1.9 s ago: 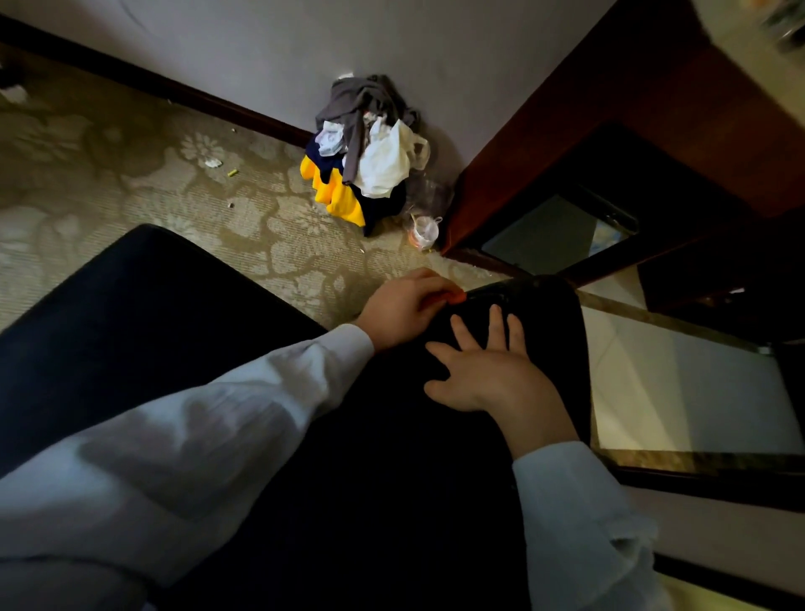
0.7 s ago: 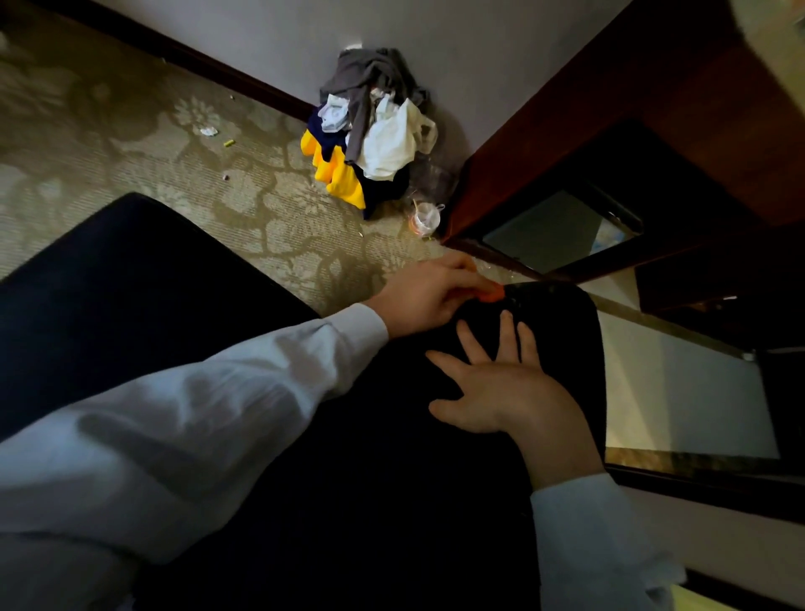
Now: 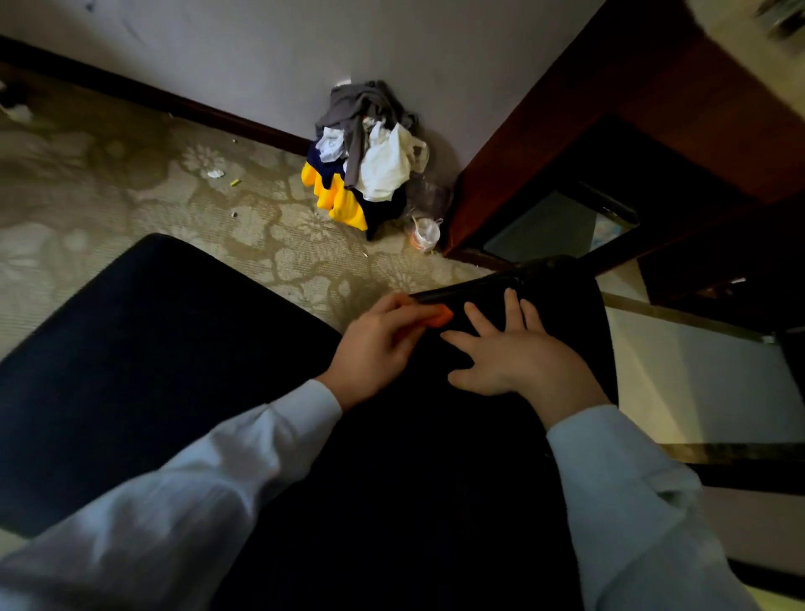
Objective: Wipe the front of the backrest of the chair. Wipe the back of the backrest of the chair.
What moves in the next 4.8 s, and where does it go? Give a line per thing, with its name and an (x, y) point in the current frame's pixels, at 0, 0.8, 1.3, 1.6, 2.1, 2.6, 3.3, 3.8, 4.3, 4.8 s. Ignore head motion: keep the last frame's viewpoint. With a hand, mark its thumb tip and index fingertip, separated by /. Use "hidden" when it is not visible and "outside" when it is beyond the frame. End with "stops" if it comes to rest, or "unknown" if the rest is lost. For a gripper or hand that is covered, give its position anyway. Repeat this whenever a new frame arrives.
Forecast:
black swivel office chair: (390, 441) outside outside outside (293, 557) (293, 432) (238, 407) (114, 417) (44, 440) outside
red cleaning cloth: (433, 317) (417, 403) (281, 587) outside (290, 586) (58, 568) (125, 600) (120, 610) outside outside
left hand: (423, 326)/(448, 307) (417, 410)/(434, 380) (280, 594)/(313, 575) outside (329, 549)/(357, 519) (62, 519)/(45, 496) (129, 576)/(108, 540) (131, 580)/(135, 547) (17, 604)/outside outside
right hand: (447, 375)/(438, 331) (374, 610)/(391, 522) outside outside (439, 579)/(450, 540) (235, 551)/(244, 503) (177, 570)/(182, 529) (164, 601)/(171, 557) (120, 610)/(129, 557) outside

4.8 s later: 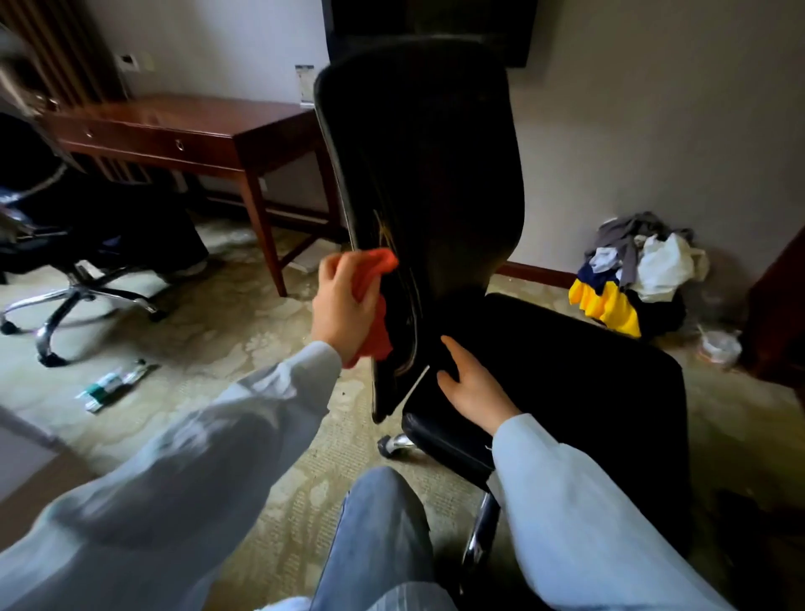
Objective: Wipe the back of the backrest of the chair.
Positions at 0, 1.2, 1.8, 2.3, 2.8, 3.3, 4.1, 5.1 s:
black swivel office chair: (465, 321) (423, 293) (434, 299) (424, 295) (417, 307) (423, 336) (447, 370) (456, 364)
red cleaning cloth: (374, 302) (337, 226) (330, 215) (339, 309) (338, 232) (364, 344) (385, 378) (383, 438)
left hand: (374, 276)/(369, 255) (331, 170)/(328, 143) (307, 152)/(297, 126) (353, 260)/(357, 236) (329, 172)/(320, 141) (373, 315)/(377, 289) (401, 367)/(408, 339) (389, 434)/(412, 422)
right hand: (438, 369)/(442, 332) (392, 244)/(414, 198) (400, 248)/(414, 206) (400, 249)/(413, 208) (406, 251)/(414, 209) (413, 265)/(423, 220) (449, 358)/(453, 302) (461, 388)/(477, 335)

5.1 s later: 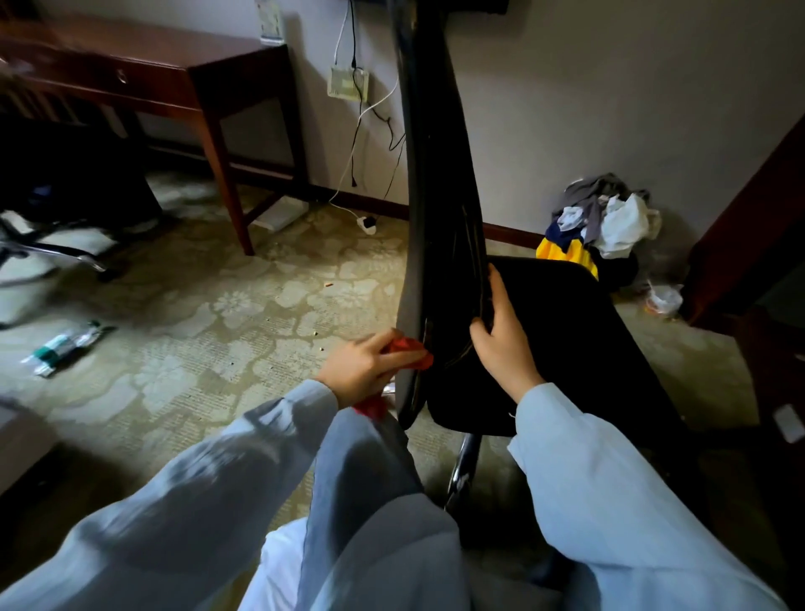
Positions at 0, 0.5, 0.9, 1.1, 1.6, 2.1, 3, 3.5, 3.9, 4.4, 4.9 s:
black swivel office chair: (465, 290) (482, 293) (487, 290) (478, 297) (475, 294) (473, 288) (466, 278) (459, 281) (461, 278) (452, 274) (442, 270)
red cleaning cloth: (396, 362) (418, 301) (406, 382) (401, 373) (410, 364) (417, 347) (425, 362) (420, 430) (420, 364) (431, 421) (403, 421)
left hand: (402, 358)/(425, 345) (418, 292)/(427, 264) (419, 365)/(435, 345) (397, 347)/(403, 327) (411, 357)/(425, 342) (413, 348)/(414, 320) (425, 332)/(404, 321) (405, 376)/(402, 382) (408, 333)/(403, 329) (411, 365)/(410, 370) (379, 411)/(365, 404)
right hand: (470, 312)/(486, 261) (474, 330)/(484, 274) (474, 344)/(481, 291) (469, 346)/(483, 294) (452, 340)/(481, 292) (461, 349)/(479, 299) (453, 333)/(478, 284) (448, 332)/(473, 282) (447, 333)/(472, 281) (441, 334)/(463, 281) (437, 305)/(463, 256)

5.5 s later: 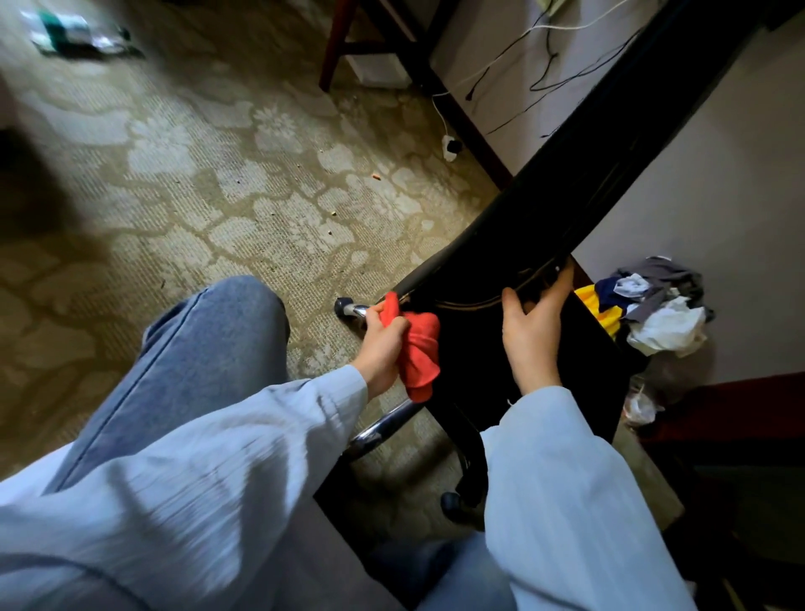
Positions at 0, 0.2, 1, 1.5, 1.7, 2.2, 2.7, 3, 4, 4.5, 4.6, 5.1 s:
black swivel office chair: (541, 252) (539, 241) (536, 241) (535, 249) (536, 260) (536, 265) (545, 274) (544, 279) (545, 283) (546, 285) (547, 284) (567, 285)
red cleaning cloth: (416, 348) (406, 346) (427, 319) (386, 351) (413, 349) (381, 339) (402, 350) (386, 332) (383, 334) (388, 325) (388, 329) (480, 267)
left hand: (403, 324)/(394, 304) (381, 320)/(368, 300) (422, 292)/(427, 285) (379, 309)/(387, 314) (401, 320)/(406, 309) (374, 307)/(396, 278) (418, 316)/(411, 322) (390, 328)/(380, 333) (387, 339)/(378, 338) (407, 332)/(408, 323) (409, 337)/(409, 324) (500, 264)/(509, 246)
right hand: (509, 287)/(564, 252) (510, 282)/(562, 246) (513, 279)/(564, 244) (515, 285)/(565, 252) (512, 297)/(563, 262) (514, 303)/(569, 269) (518, 320)/(574, 282) (518, 325)/(576, 291) (521, 329)/(576, 294) (521, 331)/(577, 296) (521, 331)/(577, 296) (522, 330)/(570, 293)

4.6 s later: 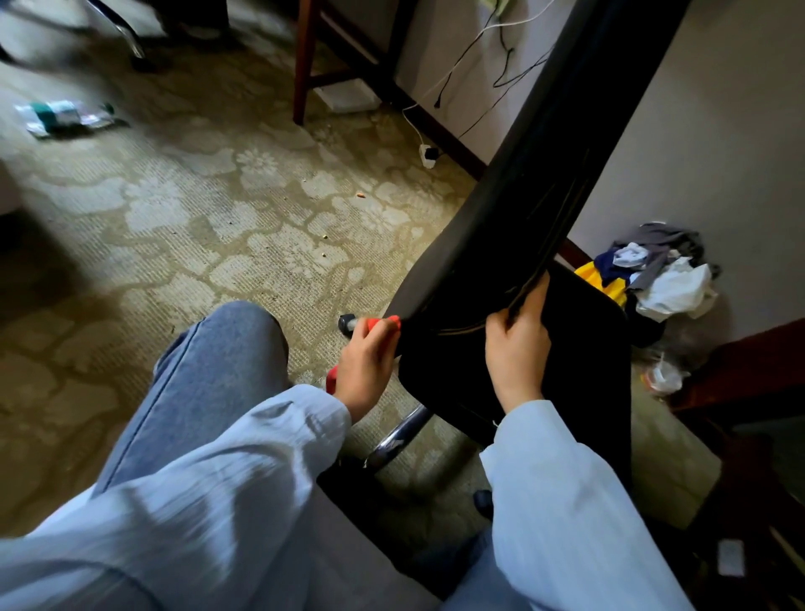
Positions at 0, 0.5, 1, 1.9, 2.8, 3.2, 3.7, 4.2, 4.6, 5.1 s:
black swivel office chair: (516, 258) (535, 256) (542, 254) (598, 243) (573, 231) (570, 241) (566, 235) (567, 231) (561, 228) (560, 234)
red cleaning cloth: (379, 329) (440, 250) (448, 269) (503, 324) (533, 223) (477, 312) (577, 266) (519, 305) (531, 279) (534, 293)
left hand: (399, 333)/(398, 322) (458, 244)/(461, 225) (463, 254)/(452, 212) (545, 260)/(537, 253) (561, 126)/(558, 53) (553, 132)/(551, 61) (524, 173)/(543, 62) (522, 173)/(535, 64) (511, 208)/(521, 99) (489, 243)/(502, 148)
right hand: (500, 307)/(547, 264) (501, 306)/(540, 263) (502, 311)/(543, 261) (535, 290)/(553, 246) (533, 207)/(570, 144) (487, 278)/(497, 229) (542, 203)/(588, 154) (490, 316)/(528, 269) (518, 294)/(551, 240) (554, 279)/(576, 251)

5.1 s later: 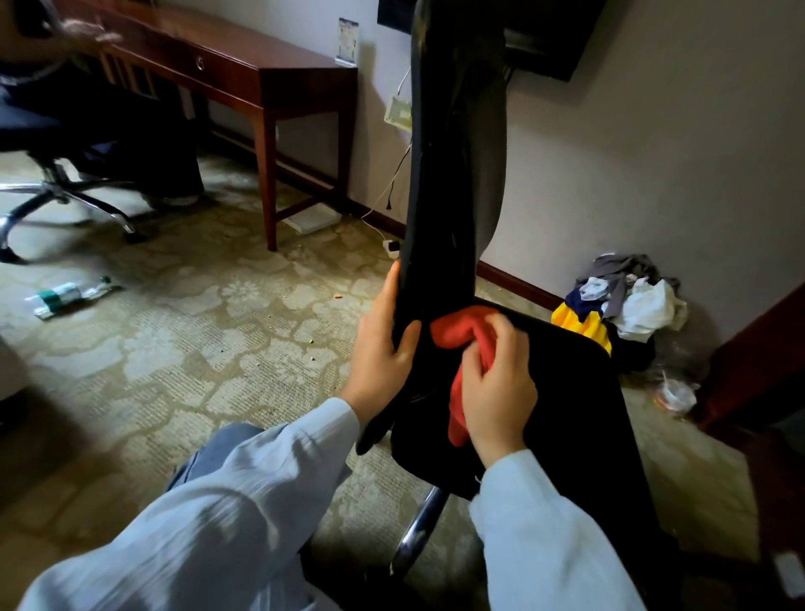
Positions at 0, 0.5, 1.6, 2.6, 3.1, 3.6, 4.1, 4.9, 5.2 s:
black swivel office chair: (465, 302) (460, 304) (465, 303) (465, 309) (469, 315) stops
red cleaning cloth: (463, 353) (456, 322) (398, 392) (411, 401) (461, 386) (434, 444) (419, 435) (452, 393) (421, 410)
left hand: (417, 322)/(399, 253) (414, 324)/(397, 256) (397, 337)/(394, 276) (401, 355)/(394, 308) (375, 432)/(370, 387) (379, 430)/(373, 385) (383, 437)/(375, 388) (390, 447)/(372, 388) (387, 449)/(371, 390)
right hand: (473, 337)/(485, 311) (441, 292)/(462, 282) (417, 336)/(428, 308) (408, 378)/(412, 352) (464, 369)/(460, 349) (428, 433)/(418, 415) (415, 430)/(410, 408) (467, 359)/(473, 349) (431, 380)/(441, 372)

